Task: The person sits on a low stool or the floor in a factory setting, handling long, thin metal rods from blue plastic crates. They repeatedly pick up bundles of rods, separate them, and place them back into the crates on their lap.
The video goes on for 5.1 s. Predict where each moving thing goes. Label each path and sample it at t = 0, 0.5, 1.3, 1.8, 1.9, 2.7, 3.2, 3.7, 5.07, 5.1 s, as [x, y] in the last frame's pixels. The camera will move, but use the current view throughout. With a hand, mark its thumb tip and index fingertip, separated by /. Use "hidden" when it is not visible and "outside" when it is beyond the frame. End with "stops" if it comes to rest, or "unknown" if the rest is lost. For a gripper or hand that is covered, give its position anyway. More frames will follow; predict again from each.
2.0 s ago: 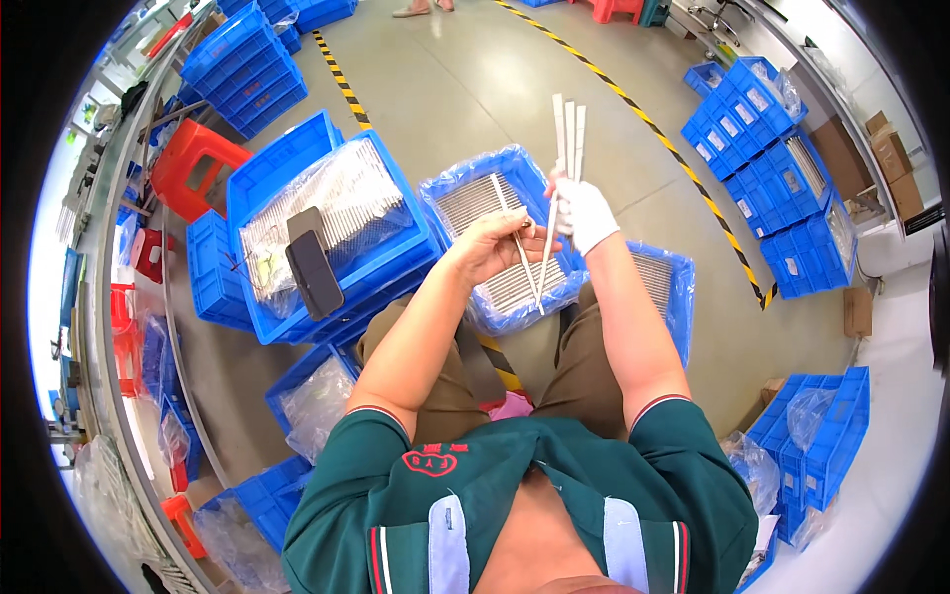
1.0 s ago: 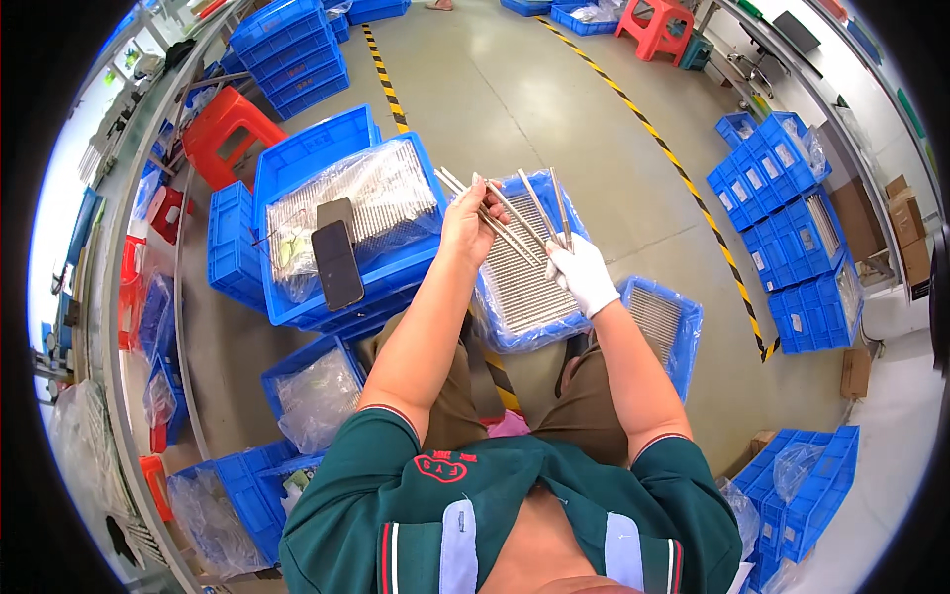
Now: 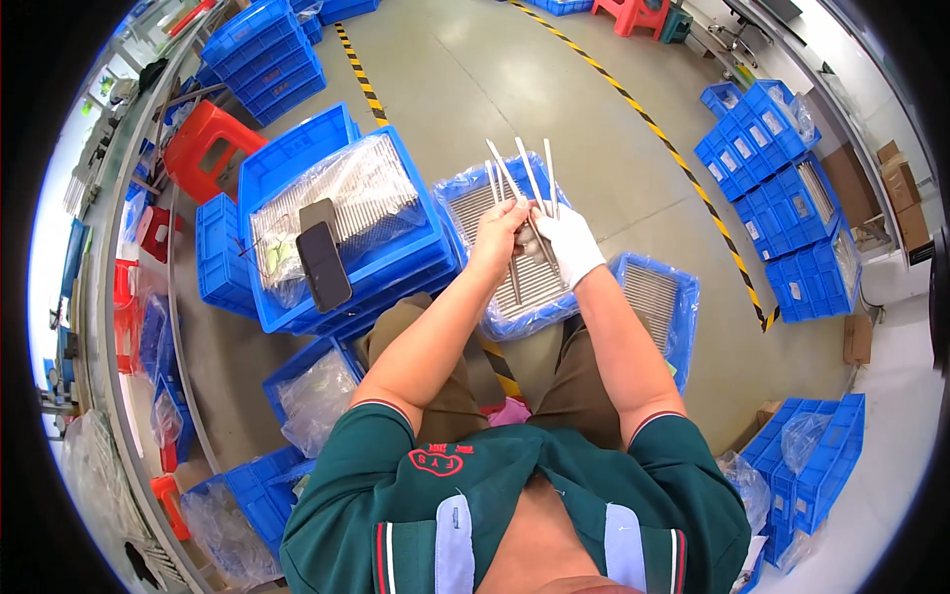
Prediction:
bundle of thin metal rods: [522, 211] [578, 234] [503, 226] [478, 207] [477, 209] [515, 240] [532, 257] [514, 242] [501, 229] [511, 232]
left hand: [524, 203]/[538, 209] [565, 265]/[562, 280] [510, 196]/[517, 209] [465, 167]/[482, 174] [465, 167]/[482, 173] [534, 215]/[536, 229] [544, 230]/[551, 245] [528, 211]/[535, 224] stops
right hand: [531, 213]/[527, 213] [615, 165]/[611, 176] [549, 202]/[553, 213] [536, 228]/[529, 226] [535, 228]/[528, 224] [551, 192]/[546, 208] [585, 179]/[584, 194] [537, 201]/[538, 210] [528, 218]/[524, 204] [528, 215]/[522, 203]

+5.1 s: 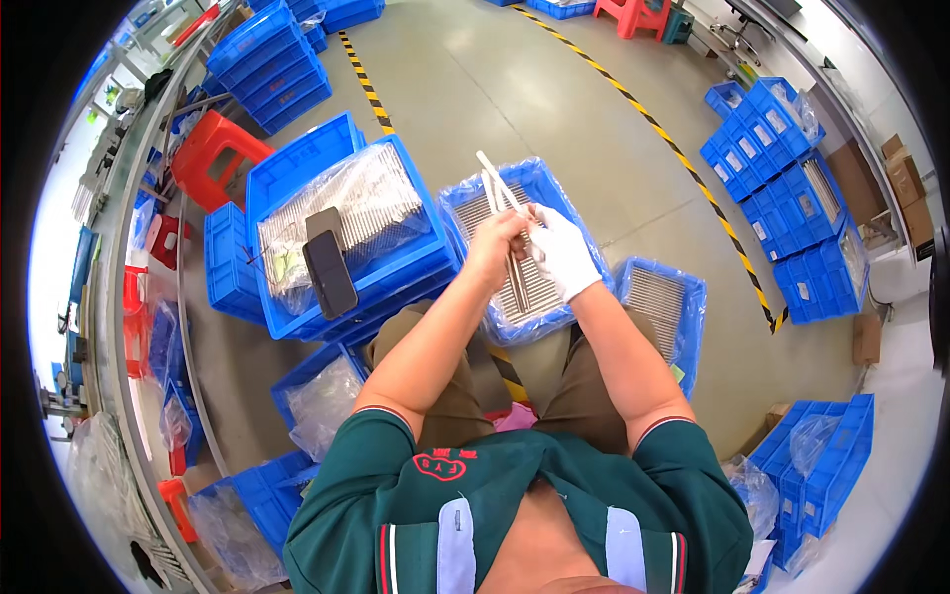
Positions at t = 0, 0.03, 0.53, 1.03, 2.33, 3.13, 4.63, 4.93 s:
bundle of thin metal rods: [506, 235] [516, 238] [523, 231] [530, 264] [597, 196] [565, 284] [528, 288] hidden
left hand: [524, 212]/[532, 220] [528, 217]/[536, 224] [545, 218]/[550, 232] [548, 239]/[553, 254] [582, 329]/[628, 354] [575, 351]/[598, 408] [609, 326]/[620, 350] [608, 319]/[611, 347]
right hand: [532, 224]/[529, 209] [532, 221]/[527, 209] [547, 200]/[542, 215] [604, 182]/[598, 189] [590, 219]/[600, 235] [586, 297]/[600, 289] [539, 294]/[538, 292] [529, 295]/[527, 291]

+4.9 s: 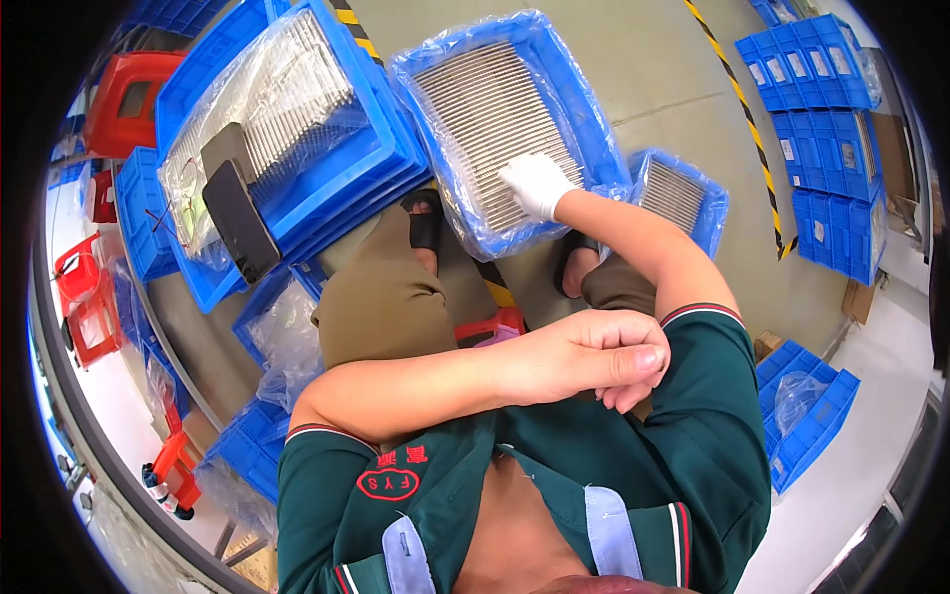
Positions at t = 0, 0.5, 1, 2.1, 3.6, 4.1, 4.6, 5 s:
bundle of thin metal rods: hidden hidden hidden [643, 216] [578, 104] [541, 103] [563, 86] [579, 64]
small metal ring gauge: hidden hidden [650, 355] [640, 261] [425, 36] [426, 62] [512, 86] hidden
left hand: [661, 351]/[652, 382] [659, 353]/[661, 381] [657, 347]/[646, 368] [641, 244]/[634, 278] [406, 26]/[445, 42] [412, 43]/[444, 65] [508, 82]/[528, 98] [534, 103]/[544, 124]
right hand: [516, 188]/[514, 182] [557, 139]/[564, 156] [678, 144]/[682, 135] [658, 244]/[657, 238] [580, 142]/[577, 162] [543, 149]/[541, 163] [562, 132]/[556, 132] [567, 104]/[573, 109]

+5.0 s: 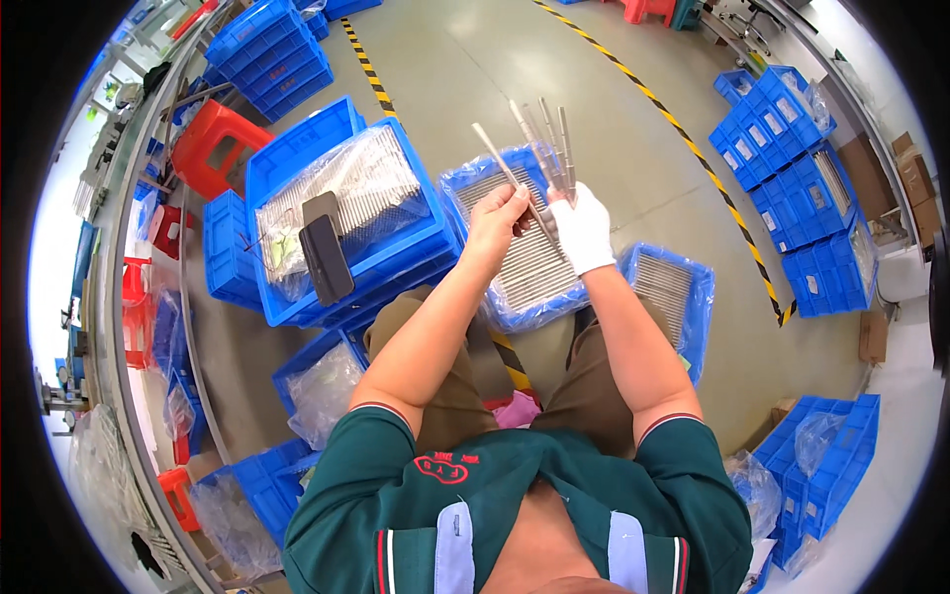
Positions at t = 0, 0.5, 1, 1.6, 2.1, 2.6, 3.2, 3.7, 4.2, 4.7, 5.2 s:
bundle of thin metal rods: [552, 166] [610, 152] [588, 160] [534, 178] [526, 186] [534, 181] [564, 163] [609, 153] [532, 201] [516, 219] [487, 213]
left hand: [525, 190]/[534, 205] [565, 235]/[571, 252] [542, 214]/[557, 235] [464, 164]/[478, 178] [477, 166]/[496, 176] [516, 189]/[532, 199] [551, 229]/[549, 245] [526, 215]/[535, 232] [532, 235]/[545, 252] [538, 225]/[541, 240] [471, 166]/[487, 175]
right hand: [549, 194]/[556, 199] [585, 163]/[589, 177] [564, 178]/[567, 186] [543, 206]/[543, 214] [536, 217]/[533, 221] [540, 208]/[537, 211] [553, 179]/[549, 191] [595, 168]/[590, 179] [525, 203]/[527, 207] [537, 198]/[539, 209] [538, 222]/[537, 227]

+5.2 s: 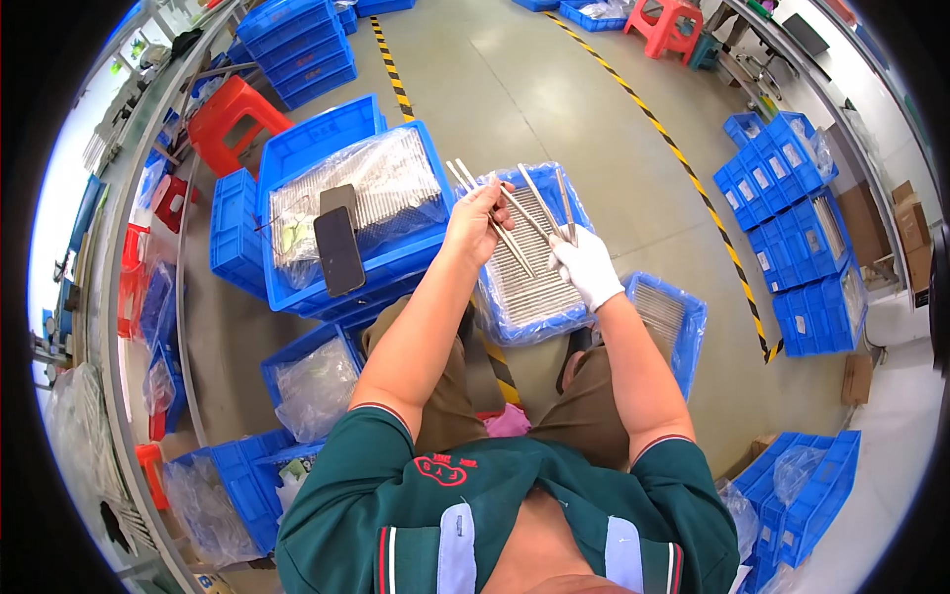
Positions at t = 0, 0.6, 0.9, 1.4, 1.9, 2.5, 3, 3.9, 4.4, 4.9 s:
bundle of thin metal rods: [505, 226] [540, 230] [546, 253] [537, 263] [521, 250] [492, 220] [526, 247] [542, 263] [513, 245] [481, 218]
left hand: [495, 178]/[509, 189] [546, 220]/[555, 226] [560, 243]/[560, 257] [547, 231]/[554, 249] [532, 218]/[541, 233] [484, 178]/[501, 189] [547, 221]/[554, 234] [548, 232]/[558, 247] [522, 205]/[530, 220] [475, 172]/[489, 184]
right hand: [553, 240]/[551, 244] [552, 230]/[544, 229] [565, 203]/[560, 216] [584, 199]/[582, 216] [549, 211]/[549, 227] [542, 239]/[535, 234] [551, 229]/[547, 220] [566, 201]/[564, 219] [564, 198]/[557, 197] [543, 248]/[529, 234]

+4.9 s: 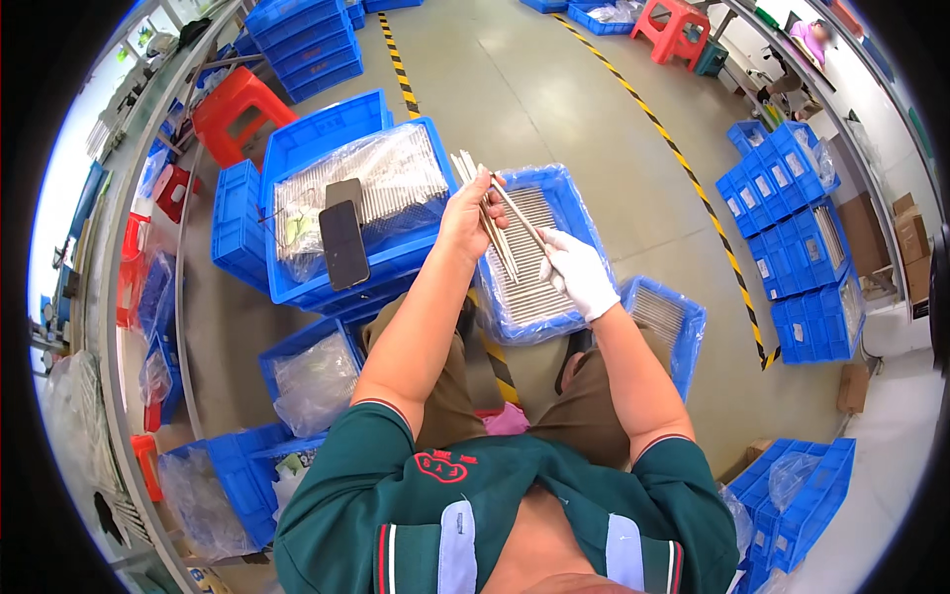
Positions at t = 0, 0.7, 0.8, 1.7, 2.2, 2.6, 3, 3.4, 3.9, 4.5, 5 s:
bundle of thin metal rods: [488, 217] [535, 275] [536, 276] [531, 242] [576, 220] [576, 259] [544, 277] [530, 279] hidden hidden hidden
small metal ring gauge: hidden hidden hidden hidden hidden [521, 191] [516, 204] [518, 210] [519, 213] [530, 212] [574, 226]
left hand: [484, 170]/[497, 183] [566, 249]/[564, 263] [570, 256]/[567, 269] [539, 214]/[549, 227] [586, 224]/[594, 238] [516, 192]/[526, 202] [505, 201]/[517, 215] [505, 202]/[519, 219] [507, 204]/[520, 222] [526, 207]/[533, 222] [570, 222]/[574, 236]
right hand: [549, 249]/[535, 234] [564, 212]/[560, 223] [561, 211]/[559, 223] [561, 201]/[550, 222] [573, 254]/[577, 275] [596, 268]/[607, 266] [565, 284]/[568, 275] [539, 290]/[543, 272] [538, 275]/[539, 275] [560, 241]/[559, 241] [571, 261]/[583, 267]

